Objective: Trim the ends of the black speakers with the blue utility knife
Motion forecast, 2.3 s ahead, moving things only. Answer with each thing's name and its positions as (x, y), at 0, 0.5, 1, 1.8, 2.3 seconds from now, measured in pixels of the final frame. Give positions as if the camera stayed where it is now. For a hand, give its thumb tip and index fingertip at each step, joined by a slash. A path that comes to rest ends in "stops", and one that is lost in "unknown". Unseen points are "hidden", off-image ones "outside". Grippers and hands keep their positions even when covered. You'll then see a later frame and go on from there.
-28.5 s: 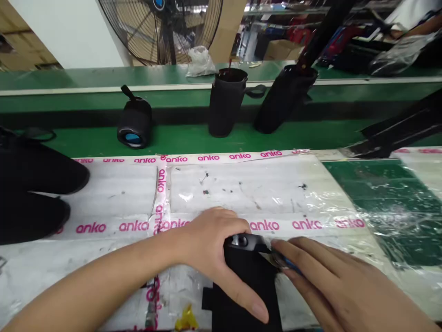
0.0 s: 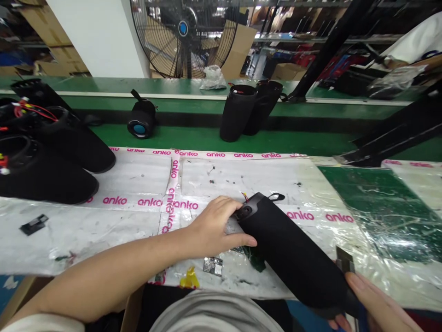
black cylindrical fabric speaker: (294, 254) (246, 277) (252, 275) (250, 263) (249, 271)
left hand: (265, 248)/(245, 217) (232, 255)/(246, 224) (242, 300)/(259, 223) (255, 305)/(254, 224) (258, 296)/(247, 229)

